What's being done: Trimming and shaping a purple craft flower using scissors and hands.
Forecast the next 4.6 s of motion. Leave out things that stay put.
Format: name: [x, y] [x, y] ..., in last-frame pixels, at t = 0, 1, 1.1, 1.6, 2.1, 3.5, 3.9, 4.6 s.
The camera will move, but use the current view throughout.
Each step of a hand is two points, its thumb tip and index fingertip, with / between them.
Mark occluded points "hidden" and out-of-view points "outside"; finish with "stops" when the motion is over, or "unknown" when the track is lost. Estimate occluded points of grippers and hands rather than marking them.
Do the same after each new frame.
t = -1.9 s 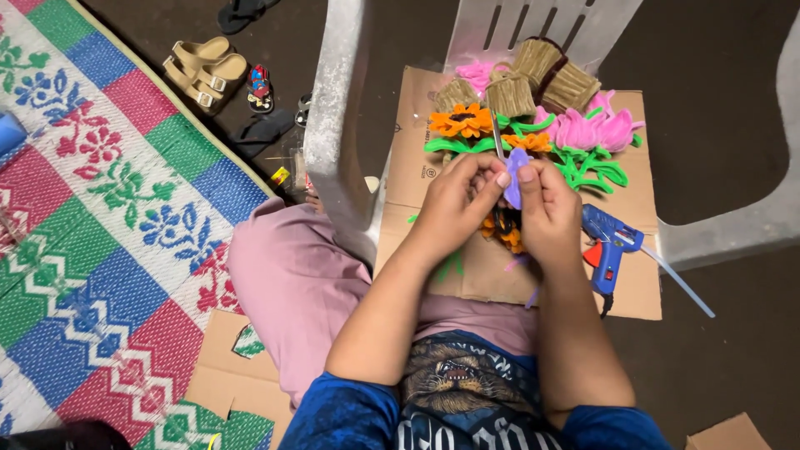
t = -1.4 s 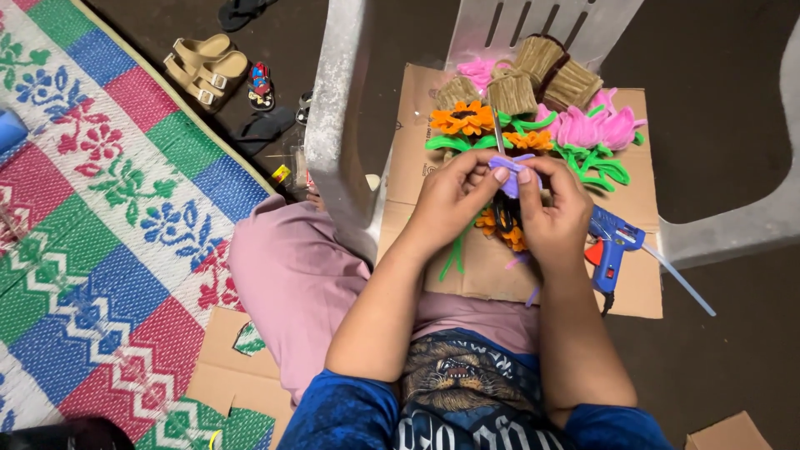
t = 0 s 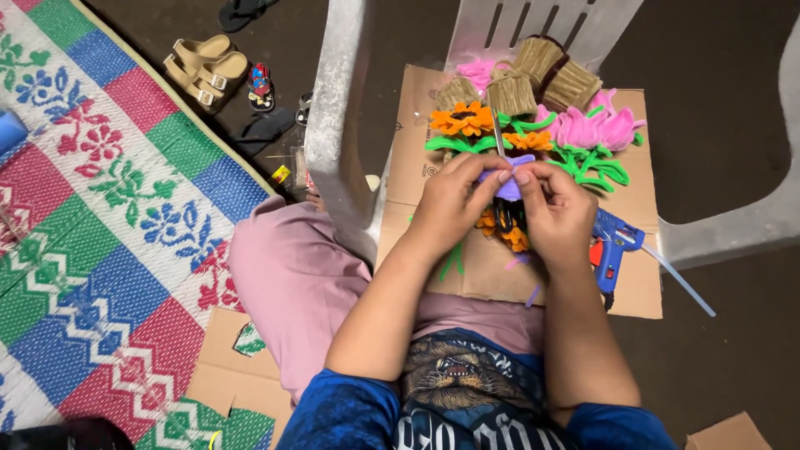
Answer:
purple pipe-cleaner flower petal: [510, 177] [519, 179] [519, 179] [517, 169] [522, 172] [513, 164] [516, 165] [469, 164]
black-handled scissors: [501, 150] [501, 150] [501, 150] [501, 150] [501, 150] [501, 150] [501, 150] [506, 173]
left hand: [503, 175]/[507, 167] [505, 192]/[495, 197] [505, 189]/[494, 197] [516, 189]/[499, 200] [509, 178]/[493, 187] [512, 179]/[490, 190] [507, 183]/[496, 155] [468, 171]/[470, 152]
right hand: [519, 172]/[515, 171] [545, 164]/[534, 202] [540, 164]/[535, 203] [524, 163]/[528, 194] [550, 161]/[543, 183] [513, 158]/[525, 183] [526, 167]/[537, 168] [495, 211]/[512, 177]

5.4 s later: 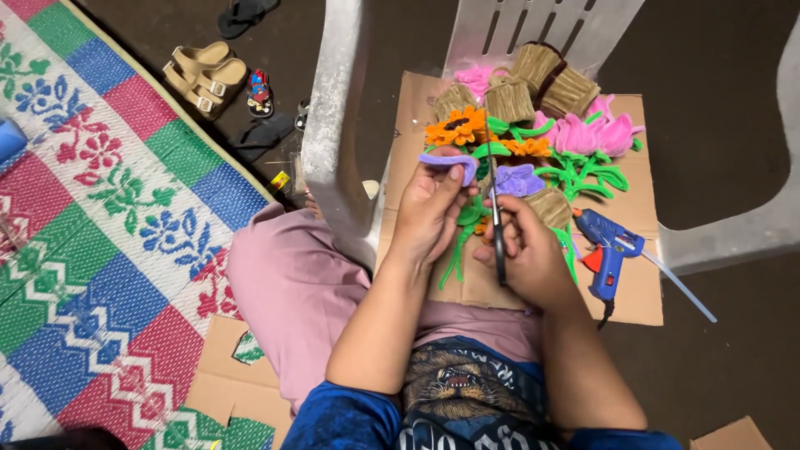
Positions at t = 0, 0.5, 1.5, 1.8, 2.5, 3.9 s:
left hand: [456, 170]/[456, 152] [456, 171]/[452, 158] [467, 172]/[460, 164] [468, 171]/[460, 164] [471, 173]/[466, 163] [473, 182]/[472, 165]
right hand: [471, 255]/[494, 201] [458, 258]/[486, 207] [453, 242]/[485, 204] [457, 241]/[487, 205] [456, 243]/[491, 202] [469, 248]/[500, 203]

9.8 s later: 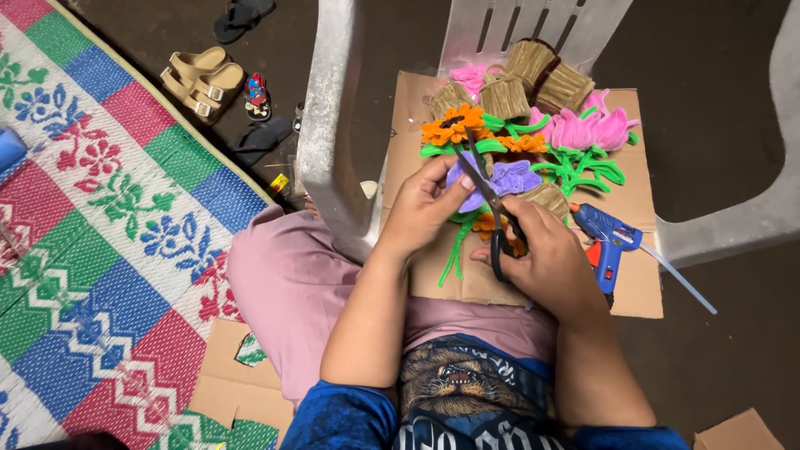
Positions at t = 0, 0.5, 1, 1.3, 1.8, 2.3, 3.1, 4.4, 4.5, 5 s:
purple pipe-cleaner flower petal: [466, 181] [469, 182] [471, 184] [472, 184] [473, 185] [473, 185] [474, 187] [498, 184] [499, 183] [505, 191]
black-handled scissors: [490, 195] [490, 195] [492, 193] [492, 190] [493, 187] [492, 185] [494, 188] [561, 158] [554, 157] [551, 160]
left hand: [469, 184]/[476, 164] [474, 186]/[481, 170] [478, 188]/[484, 174] [479, 187]/[484, 175] [481, 185]/[485, 176] [482, 185]/[485, 176] [483, 189]/[487, 178] [492, 190]/[479, 175] [493, 188]/[482, 176] [478, 185]/[493, 163]
right hand: [470, 253]/[494, 207] [470, 256]/[495, 208] [469, 254]/[497, 206] [471, 251]/[499, 203] [472, 249]/[500, 201] [474, 245]/[501, 197] [476, 247]/[501, 200] [508, 191]/[534, 164] [502, 193]/[528, 166] [517, 198]/[529, 171]

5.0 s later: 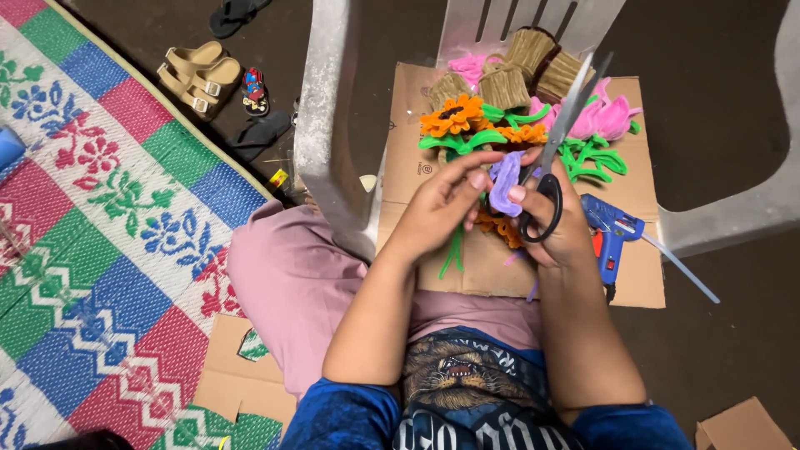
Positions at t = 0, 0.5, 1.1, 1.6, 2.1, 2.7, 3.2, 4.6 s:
purple pipe-cleaner flower petal: [505, 184] [508, 199] [465, 161] [469, 165] stops
black-handled scissors: [551, 151] [524, 163] [501, 193] stops
left hand: [478, 177]/[493, 156] [496, 197]/[502, 184] [454, 162]/[462, 144] [470, 177]/[464, 148] [471, 177]/[464, 149] [471, 179]/[463, 152] [473, 180]/[466, 151] [474, 184]/[470, 156]
right hand: [517, 190]/[529, 163] [507, 188]/[506, 170] [484, 256]/[509, 209] [475, 244]/[502, 209] [469, 243]/[499, 206] stops

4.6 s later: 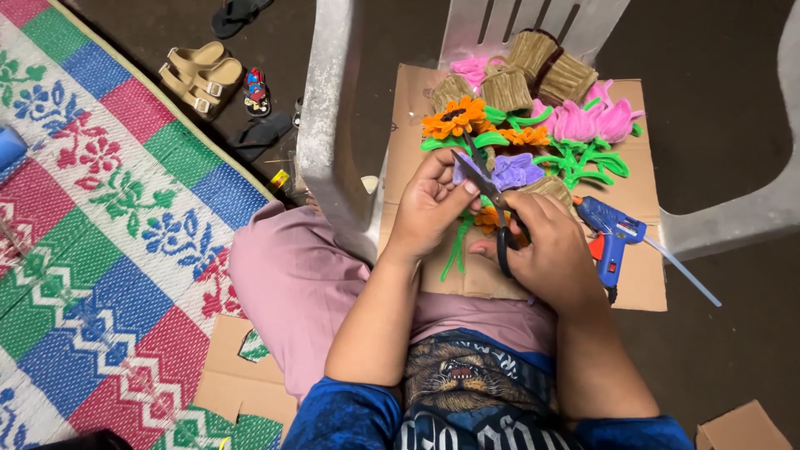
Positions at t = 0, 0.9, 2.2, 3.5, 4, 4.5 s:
purple pipe-cleaner flower petal: [468, 170] [468, 173] [471, 176] [451, 175] [444, 173] [465, 169]
black-handled scissors: [495, 195] [492, 196] [493, 193] [545, 170] [561, 164] [547, 167]
left hand: [473, 185]/[468, 157] [472, 184]/[477, 174] [475, 185]/[481, 169] [447, 168]/[461, 158] [441, 168]/[462, 143] [458, 165]/[466, 141]
right hand: [465, 244]/[497, 204] [461, 241]/[493, 204] [464, 241]/[497, 202] [534, 207]/[554, 176] [547, 188]/[571, 167] [560, 172]/[563, 169]

